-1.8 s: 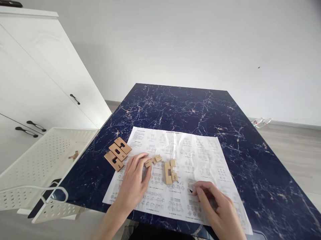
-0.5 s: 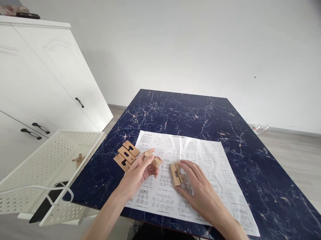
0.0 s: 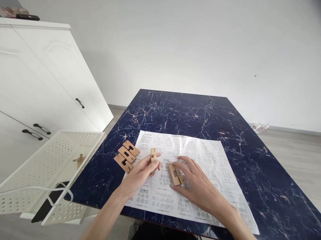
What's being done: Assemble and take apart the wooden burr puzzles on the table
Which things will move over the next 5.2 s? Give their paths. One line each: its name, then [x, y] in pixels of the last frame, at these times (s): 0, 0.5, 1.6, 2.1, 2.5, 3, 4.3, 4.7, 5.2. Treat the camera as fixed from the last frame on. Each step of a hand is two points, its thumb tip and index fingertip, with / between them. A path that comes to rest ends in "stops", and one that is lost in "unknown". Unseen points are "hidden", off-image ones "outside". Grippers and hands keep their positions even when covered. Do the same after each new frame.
notched wooden block marked 1: [154, 157] [156, 159] [163, 159] [164, 161] [165, 163] [166, 162] [170, 164] stops
notched wooden block marked 2: [174, 175] [179, 171] [172, 161] [173, 165] [173, 166] [186, 159] [196, 162] [196, 166] [192, 164]
left hand: [159, 158]/[164, 155] [162, 164]/[164, 167] [167, 165]/[166, 154] [169, 167]/[167, 153] [170, 172]/[169, 158] [168, 163]/[167, 166] [172, 167]/[168, 154] [177, 175]/[175, 155] [173, 173]/[172, 156]
right hand: [176, 184]/[172, 165] [174, 183]/[178, 161] [179, 164]/[172, 157] [172, 169]/[171, 164] [172, 170]/[171, 165] [190, 161]/[188, 156] [199, 166]/[199, 163] [201, 170]/[202, 165] [186, 188]/[186, 178]

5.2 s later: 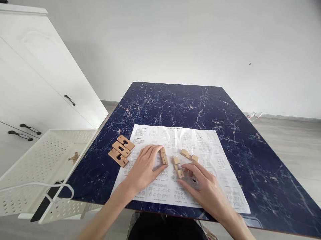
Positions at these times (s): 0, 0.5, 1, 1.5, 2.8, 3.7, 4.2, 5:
notched wooden block marked 1: [164, 157] [162, 158] [165, 161] [167, 166] [165, 165] [165, 167] [164, 166] [164, 164]
notched wooden block marked 3: [178, 168] [178, 163] [167, 163] [165, 162] [163, 161] [162, 161] [161, 161] [163, 157]
left hand: [167, 165]/[166, 148] [164, 167]/[163, 147] [169, 172]/[165, 150] [170, 176]/[166, 153] [169, 178]/[160, 151] [169, 179]/[161, 153] [167, 178]/[159, 154] [167, 174]/[159, 151]
right hand: [180, 179]/[181, 169] [184, 171]/[180, 164] [176, 165]/[173, 160] [173, 163]/[171, 159] [173, 163]/[169, 157] [173, 162]/[170, 160] [171, 161]/[167, 161] [194, 161]/[193, 158]

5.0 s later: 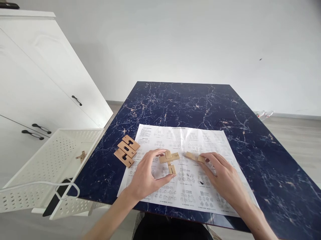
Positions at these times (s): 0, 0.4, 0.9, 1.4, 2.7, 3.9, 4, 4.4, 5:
notched wooden block marked 1: [171, 164] [171, 163] [170, 163] [170, 163] [174, 176] [174, 177] [175, 177] [182, 169] [225, 137]
notched wooden block marked 2: [195, 157] [191, 162] [193, 157] [186, 159] [175, 168] [174, 173] [175, 173] [181, 164] [227, 132]
notched wooden block marked 3: [170, 157] [169, 157] [169, 157] [168, 156] [175, 165] [171, 169] [172, 169] [179, 164] [224, 134]
left hand: [174, 174]/[165, 151] [174, 174]/[165, 151] [174, 173]/[165, 150] [173, 171]/[165, 149] [178, 182]/[174, 158] [175, 183]/[172, 158] [175, 183]/[172, 158] [177, 184]/[171, 153] [142, 152]/[127, 136]
right hand: [201, 162]/[199, 159] [195, 166]/[192, 161] [190, 160]/[197, 149] [186, 162]/[188, 150] [177, 171]/[173, 161] [179, 167]/[188, 181] [179, 166]/[188, 181] [187, 163]/[193, 179] [230, 136]/[234, 147]

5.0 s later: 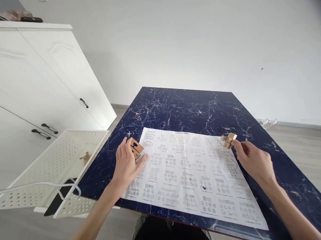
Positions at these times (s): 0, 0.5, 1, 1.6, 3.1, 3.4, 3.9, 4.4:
flat slotted wooden plate marked 1: [132, 154] [132, 153] [132, 153] [147, 157] [173, 172] [172, 169] [169, 170] [164, 176]
flat slotted wooden plate marked 2: [134, 151] [134, 149] [134, 149] [149, 154] [181, 170] [181, 168] [181, 168] [178, 168]
flat slotted wooden plate marked 3: [136, 145] [137, 145] [137, 145] [153, 149] [189, 170] [189, 168] stops
left hand: [146, 154]/[133, 138] [144, 152]/[132, 137] [143, 151]/[132, 137] [157, 159]/[149, 138] [176, 184]/[172, 156] [177, 183]/[173, 156] [175, 181]/[171, 156] [165, 177]/[160, 169]
right hand: [234, 142]/[237, 153] [229, 144]/[234, 151] [216, 171]/[216, 174] [208, 181]/[206, 186] [209, 181]/[209, 185] [210, 179]/[209, 185] [199, 177]/[199, 180] [179, 175]/[183, 173]

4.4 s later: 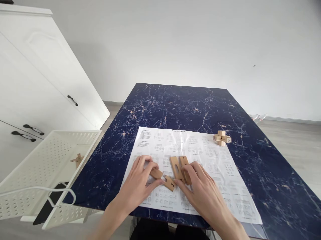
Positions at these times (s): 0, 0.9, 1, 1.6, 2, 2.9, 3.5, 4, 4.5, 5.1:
flat slotted wooden plate marked 1: [162, 179] [163, 170] [164, 169] [162, 170] [161, 172] [167, 173] [167, 175] [167, 174] stops
flat slotted wooden plate marked 2: [177, 169] [176, 161] [175, 162] [173, 164] [171, 166] [173, 170] [164, 179] [162, 178] stops
left hand: [163, 180]/[158, 171] [162, 172]/[163, 178] [162, 171]/[164, 177] [159, 171]/[161, 178] [158, 172]/[161, 178] [160, 177]/[162, 188] [161, 180]/[162, 190] [161, 179]/[160, 189] stops
right hand: [178, 177]/[182, 174] [180, 170]/[178, 173] [179, 172]/[177, 174] [176, 177]/[173, 169] [176, 179]/[172, 170] [177, 183]/[176, 177] [170, 191]/[166, 186] [170, 191]/[165, 186] stops

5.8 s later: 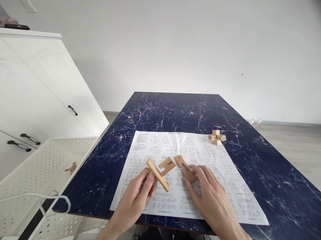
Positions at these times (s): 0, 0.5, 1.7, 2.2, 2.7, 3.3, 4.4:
flat slotted wooden plate marked 1: [162, 169] [159, 129] [165, 148] [164, 149] [166, 148] [167, 146] [231, 156]
flat slotted wooden plate marked 2: [158, 175] [157, 133] [171, 142] [171, 143] [171, 143] [172, 142] [231, 154]
flat slotted wooden plate marked 3: [185, 169] [179, 155] [168, 143] [168, 145] [168, 145] [170, 142] [229, 156]
left hand: [156, 174]/[155, 189] [157, 134]/[159, 140] [166, 150]/[163, 151] [165, 150]/[163, 153] [165, 150]/[164, 152] [166, 150]/[167, 151] [164, 152]/[167, 151]
right hand: [187, 178]/[188, 170] [184, 158]/[190, 166] [174, 147]/[170, 152] [171, 147]/[171, 161] [171, 145]/[171, 159] [175, 143]/[172, 155] [239, 157]/[238, 176]

